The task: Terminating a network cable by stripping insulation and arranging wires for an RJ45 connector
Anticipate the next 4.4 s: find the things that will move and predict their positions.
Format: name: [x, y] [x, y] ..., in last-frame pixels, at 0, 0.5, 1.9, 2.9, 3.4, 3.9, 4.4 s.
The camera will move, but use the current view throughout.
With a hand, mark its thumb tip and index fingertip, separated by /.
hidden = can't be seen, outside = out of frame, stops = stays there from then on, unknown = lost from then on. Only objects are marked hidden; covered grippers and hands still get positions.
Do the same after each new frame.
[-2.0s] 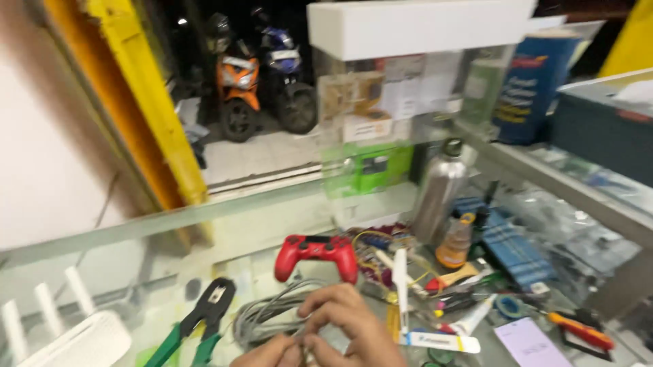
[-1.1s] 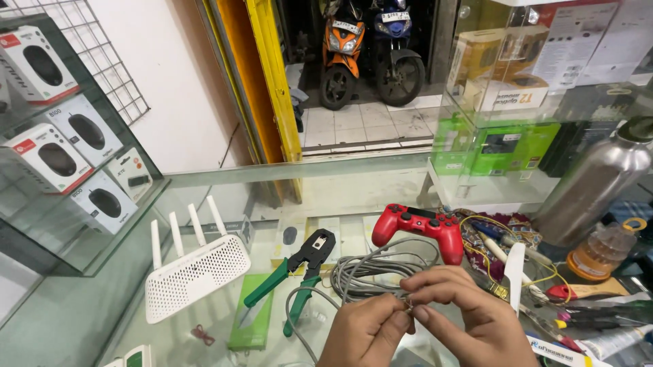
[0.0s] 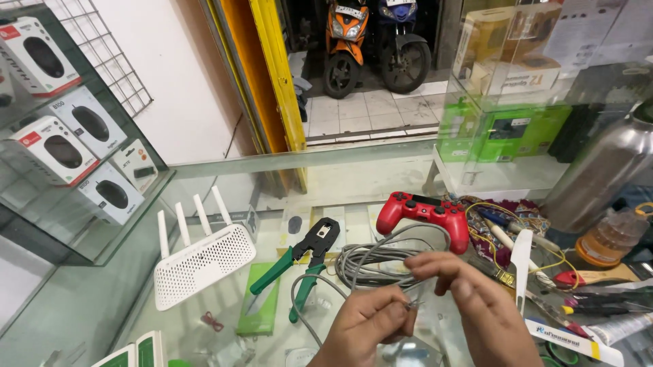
gray network cable: [380, 265] [382, 265] [386, 272] [377, 270] [381, 275] [370, 295] [359, 298]
left hand: [404, 304]/[406, 328] [419, 315]/[429, 329] [427, 309]/[420, 338] [401, 300]/[411, 319] [418, 357]/outside outside [409, 339]/[411, 362]
right hand: [457, 282]/[418, 277] [422, 317]/[416, 309] [425, 304]/[421, 306] [416, 301]/[405, 277] outside/[415, 356] outside [434, 357]/[417, 315]

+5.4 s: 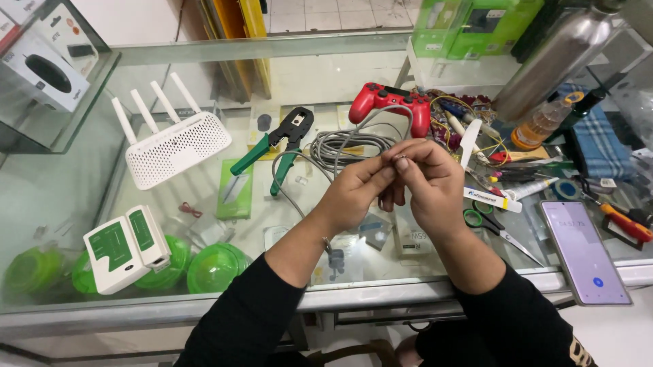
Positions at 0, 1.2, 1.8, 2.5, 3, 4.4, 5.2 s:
gray network cable: [349, 150] [368, 169] [389, 170] [393, 170] [389, 176] [369, 180] [359, 185]
left hand: [394, 168]/[406, 178] [392, 241]/[396, 240] [408, 258]/[407, 257] [404, 259]/[403, 260] [405, 252]/[409, 256] [410, 284]/[405, 277] [387, 252]/[389, 243]
right hand: [400, 159]/[399, 163] [399, 250]/[403, 223] [420, 257]/[422, 257] [423, 261]/[427, 261] [451, 242]/[442, 249] [429, 289]/[419, 287] [437, 266]/[427, 262]

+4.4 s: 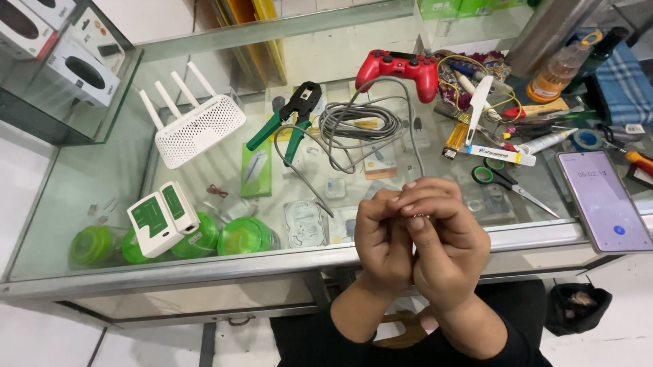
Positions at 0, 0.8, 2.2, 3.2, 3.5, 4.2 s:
gray network cable: [359, 123] [351, 129] [351, 89] stops
left hand: [404, 218]/[400, 212] [385, 194]/[387, 187] [372, 105]/[372, 99] [376, 104]/[374, 98] [374, 104]/[372, 95] [368, 106]/[366, 99]
right hand: [416, 214]/[408, 215] [419, 189]/[413, 189] [376, 118]/[368, 114] [371, 120]/[365, 122] [372, 129]/[369, 129] [375, 128]/[367, 128]

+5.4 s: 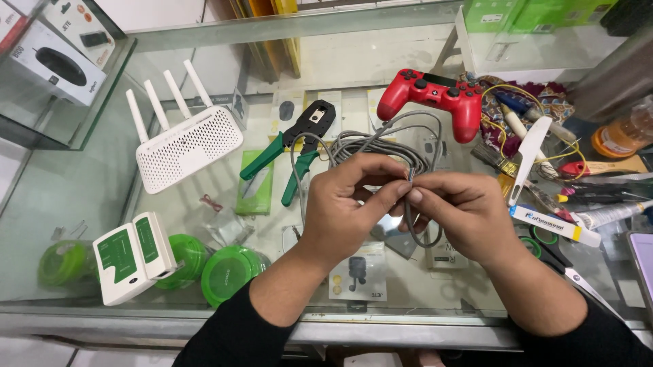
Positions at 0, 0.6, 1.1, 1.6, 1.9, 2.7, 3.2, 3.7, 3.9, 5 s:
gray network cable: [377, 149] [381, 150] [386, 167] [391, 177] [405, 165] [383, 152] [384, 152] [379, 153] stops
left hand: [404, 184]/[403, 169] [402, 178]/[403, 179] [262, 153]/[276, 147] [335, 247]/[339, 249] [391, 169]/[391, 165] [391, 187]/[391, 192] [396, 185]/[404, 185] [393, 194]/[397, 193] [389, 192]/[393, 194] [428, 209]/[434, 197]
right hand: [409, 195]/[402, 188] [400, 196]/[393, 191] [539, 125]/[520, 130] [450, 163]/[449, 171] [424, 185]/[417, 183] [405, 206]/[396, 213] [405, 193]/[402, 191] [404, 204]/[400, 195] [405, 202]/[402, 194] [426, 188]/[430, 182]

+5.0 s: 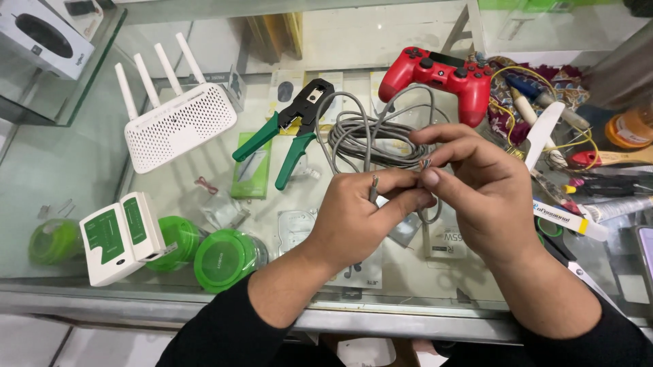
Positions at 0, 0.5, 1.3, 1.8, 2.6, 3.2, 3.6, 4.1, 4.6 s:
gray network cable: [377, 139] [379, 140] [375, 138] [374, 131] [380, 161] [409, 162] [408, 165] [378, 140] [396, 155]
green-handled black crimping tool: [294, 121] [294, 121] [294, 121] [294, 121] [294, 121] [283, 121] [258, 47] [407, 137] [428, 150]
left hand: [427, 196]/[433, 183] [426, 195]/[434, 191] [417, 186]/[423, 192] [394, 169]/[395, 167] [286, 152]/[286, 128] [296, 170]/[269, 147] [322, 118]/[293, 66] [392, 179]/[342, 94] [396, 185]/[363, 107]
right hand: [426, 173]/[430, 166] [431, 171]/[437, 169] [419, 176]/[420, 169] [408, 184]/[399, 179] [447, 137]/[429, 145] [478, 123]/[454, 123] [486, 125]/[465, 118] [433, 150]/[433, 158] [447, 157]/[439, 168]

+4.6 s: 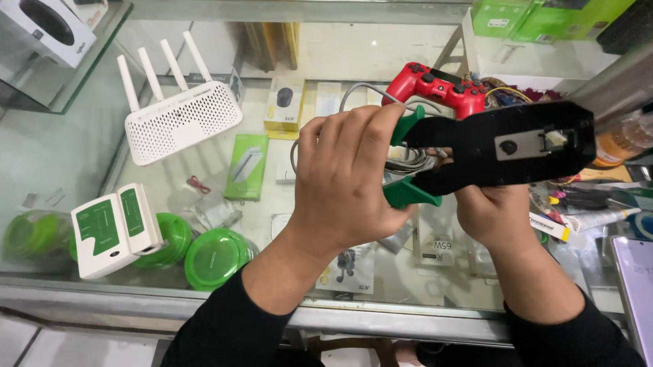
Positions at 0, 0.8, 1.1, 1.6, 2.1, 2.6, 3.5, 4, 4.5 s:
gray network cable: [408, 161] [369, 130] [369, 127] [367, 132] [383, 133] [381, 133] [384, 137] [384, 224] [387, 159]
green-handled black crimping tool: [444, 155] [450, 175] [451, 176] [451, 182] [454, 186] [451, 186] [450, 192] [462, 236] [428, 175]
left hand: [418, 184]/[398, 108] [388, 162]/[406, 141] [380, 165]/[407, 140] [381, 165]/[407, 145] [377, 163]/[411, 148] [374, 163]/[409, 148] [396, 166]/[406, 160] [489, 160]/[456, 178] [447, 226]/[404, 216]
right hand: [456, 164]/[448, 174] [475, 169]/[449, 164] [474, 169]/[454, 159] [469, 177]/[442, 156] [462, 185]/[436, 164] [464, 180]/[438, 165] [462, 197]/[452, 186] [478, 224]/[465, 223] [455, 184]/[462, 195]

